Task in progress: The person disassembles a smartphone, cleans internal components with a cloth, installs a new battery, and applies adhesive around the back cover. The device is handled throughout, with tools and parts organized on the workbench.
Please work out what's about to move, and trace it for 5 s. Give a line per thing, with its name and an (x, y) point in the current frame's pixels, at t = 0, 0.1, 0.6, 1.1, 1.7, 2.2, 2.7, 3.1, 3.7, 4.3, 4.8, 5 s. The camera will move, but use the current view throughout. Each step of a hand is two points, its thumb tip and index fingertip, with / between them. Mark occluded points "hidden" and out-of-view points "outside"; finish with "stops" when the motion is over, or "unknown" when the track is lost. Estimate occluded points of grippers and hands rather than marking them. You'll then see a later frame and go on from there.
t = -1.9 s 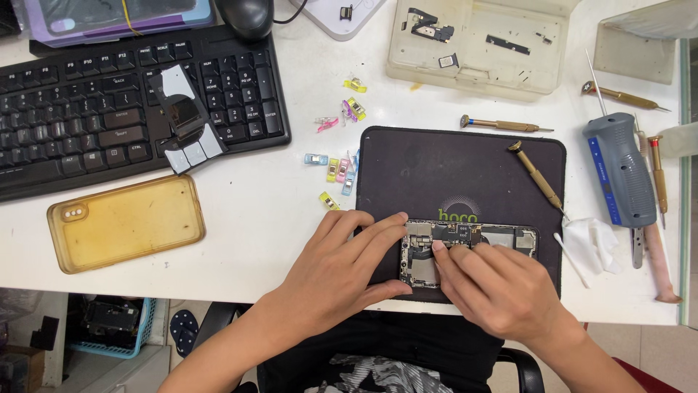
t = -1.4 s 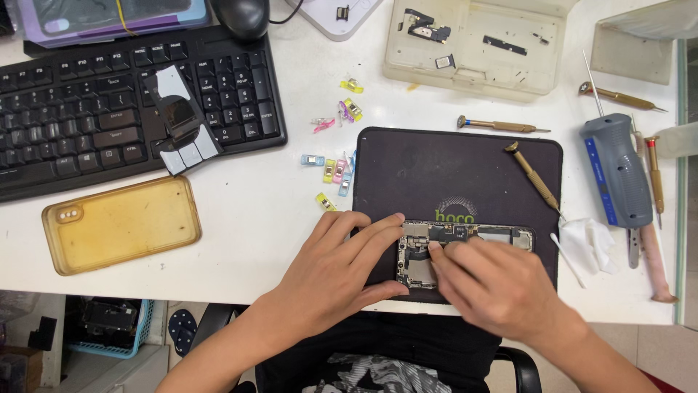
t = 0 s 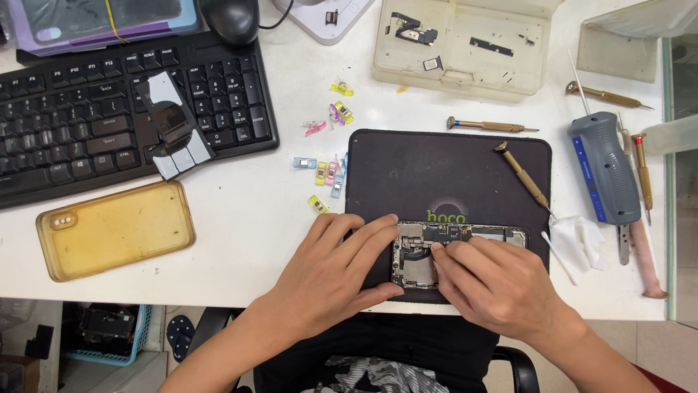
opened smartphone chassis: (458, 254) (458, 254) (459, 253) (464, 260) (471, 259) (473, 252) (474, 255) (474, 249) (489, 289) stops
white cleaning cloth: (578, 242) (578, 242) (578, 242) (589, 250) (663, 281) (664, 281) (614, 250) stops
white cotton swab: (558, 258) (558, 258) (558, 258) (558, 258) (558, 258) (558, 258) (563, 259) (554, 250) (594, 363) (516, 314) stops
left hand: (401, 297)/(391, 232) (401, 298)/(393, 231) (401, 299)/(390, 225) (403, 296)/(398, 220) (406, 294)/(404, 217) (410, 284)/(407, 210) (411, 290)/(409, 215) (408, 284)/(408, 211) (507, 339)/(517, 331) (493, 319)/(514, 306) stops
right hand: (440, 268)/(437, 251) (439, 264)/(436, 249) (426, 263)/(417, 242) (596, 269)/(611, 248) (694, 298)/(676, 299) (649, 298)/(665, 288) (571, 264)/(584, 261) (562, 267)/(578, 261) (600, 373)/(602, 358) (530, 314)/(535, 309) stops

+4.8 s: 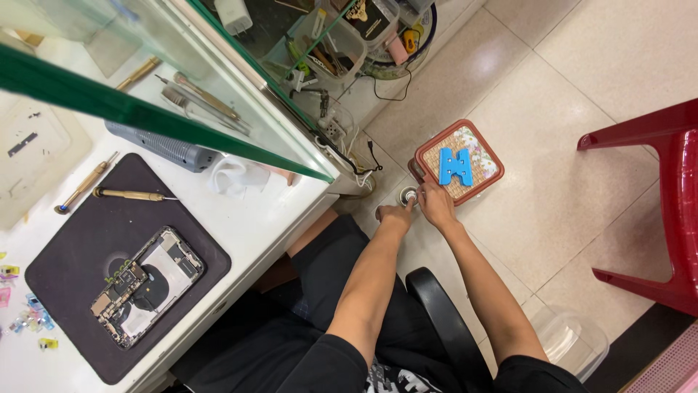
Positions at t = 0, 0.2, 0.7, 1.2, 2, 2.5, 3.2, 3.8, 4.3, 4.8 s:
opened smartphone chassis: (147, 287) (147, 287) (147, 287) (140, 285) (130, 281) stops
white cotton swab: (414, 198) (414, 198) (415, 203) (339, 228) (83, 313) (92, 315) (100, 316) stops
left hand: (403, 222)/(415, 194) (404, 219)/(415, 194) (404, 226)/(415, 197) (418, 215)/(419, 195) (101, 351)/(20, 317) (101, 352)/(37, 314) (99, 354)/(41, 315) (97, 355)/(41, 316) (100, 355)/(43, 316) (103, 355)/(45, 315)
right hand: (417, 189)/(418, 187) (417, 191)/(418, 188) (417, 192)/(418, 189) (494, 203)/(504, 199) (92, 312)/(66, 311) (98, 312)/(76, 311) (106, 311)/(86, 310) stops

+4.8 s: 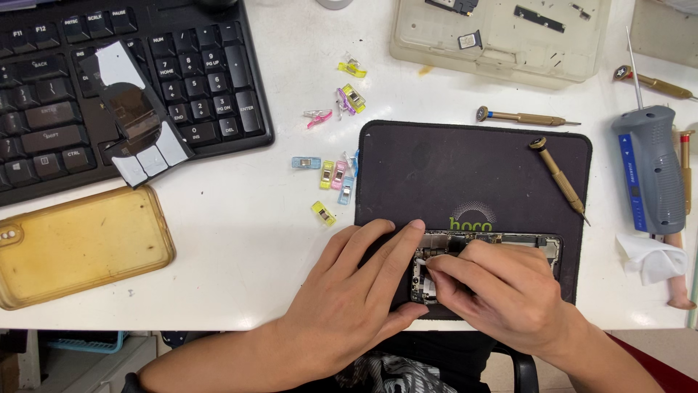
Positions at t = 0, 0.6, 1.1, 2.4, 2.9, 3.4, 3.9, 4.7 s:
white cotton swab: (428, 264) (437, 266) (451, 267) (632, 258) (536, 293) (443, 255) (435, 251) (445, 246)
left hand: (423, 321)/(416, 228) (422, 319)/(416, 227) (422, 319)/(416, 228) (423, 313)/(426, 224) (430, 312)/(431, 221) (426, 309)/(426, 216) stops
right hand: (436, 266)/(439, 256) (441, 267)/(446, 257) (454, 269)/(461, 257) (622, 258)/(630, 253) (524, 279)/(534, 276) (442, 252)/(449, 246) (437, 251)/(442, 241) (447, 244)/(453, 236)

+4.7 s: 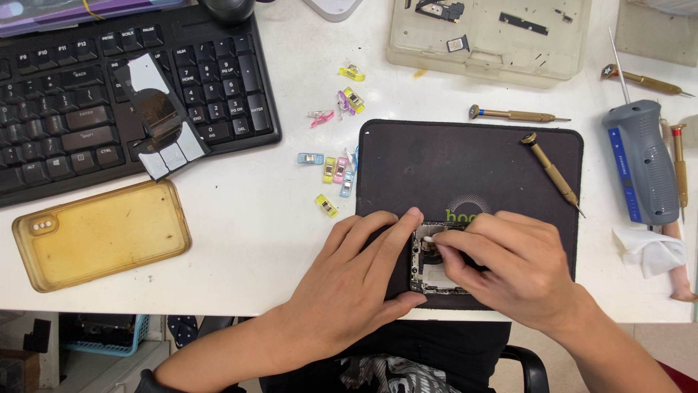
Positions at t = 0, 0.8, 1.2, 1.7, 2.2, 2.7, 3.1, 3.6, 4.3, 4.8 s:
opened smartphone chassis: (482, 258) (483, 262) (476, 263) (482, 267) (471, 263) (474, 264) (467, 265) (476, 255) stops
black L-shaped phone battery: (156, 117) (156, 117) (156, 117) (156, 117) (156, 117) (156, 117) (156, 117) (156, 117) (156, 117) (128, 108)
white cotton swab: (435, 241) (616, 235) (580, 237) stops
left hand: (419, 307)/(413, 213) (420, 307)/(421, 218) (425, 309)/(437, 226) (433, 316)/(450, 235) (422, 314)/(437, 229) (427, 315)/(444, 232) (422, 319)/(435, 237) (335, 269)/(315, 208) (252, 217)/(223, 175) (181, 172)/(150, 131)
right hand: (442, 243)/(445, 234) (634, 254)/(634, 245) (619, 261)/(629, 250) (516, 313)/(569, 250) (507, 314)/(552, 244) (496, 314)/(523, 239) (493, 315)/(506, 243) (557, 252)/(587, 194) (527, 205)/(544, 168) (529, 203)/(549, 166)

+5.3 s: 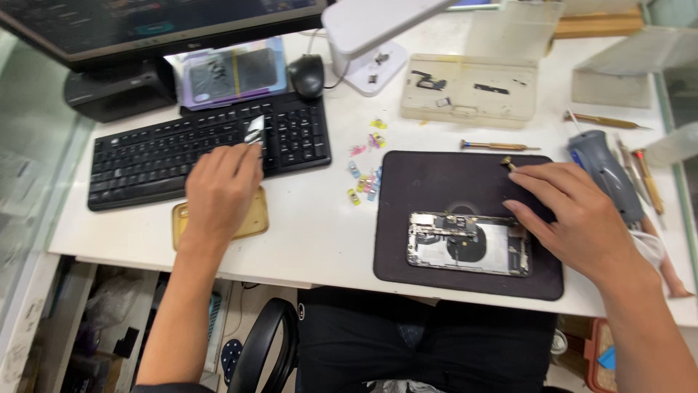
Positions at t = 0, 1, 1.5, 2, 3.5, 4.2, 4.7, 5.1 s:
black L-shaped phone battery: (255, 142) (407, 250) (431, 257) (435, 289) (417, 297) (407, 330) (400, 330) (396, 363)
left hand: (253, 162)/(255, 147) (378, 263)/(379, 222) (437, 282)/(433, 251) (438, 291)/(441, 280) (439, 314)/(438, 295) (426, 347)/(425, 331) (420, 351)/(417, 334) (419, 376)/(413, 357)
right hand: (510, 207)/(516, 177) (521, 212)/(530, 180) (473, 316)/(470, 274) (485, 307)/(480, 301) (472, 319)/(464, 316) (455, 371)/(455, 352) (449, 377)/(448, 352) (452, 380)/(465, 320)

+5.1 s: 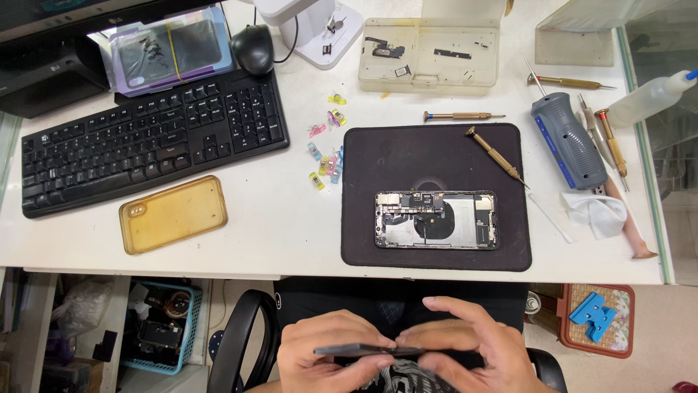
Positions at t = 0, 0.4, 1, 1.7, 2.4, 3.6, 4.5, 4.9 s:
black L-shaped phone battery: (365, 350) (343, 361) (397, 311) (445, 251) (439, 229) stops
left hand: (389, 362)/(382, 343) (367, 356)/(358, 343) (410, 317)/(410, 299) (378, 269)/(353, 222) (403, 262)/(388, 188) (405, 256)/(412, 209) (419, 258)/(417, 212) (418, 258)/(418, 211)
right hand: (424, 358)/(434, 298) (443, 355)/(457, 284) (422, 328)/(443, 285) (471, 274)/(475, 209) (466, 255)/(463, 190) (464, 257)/(460, 202) (466, 259)/(462, 209) (463, 259)/(464, 197)

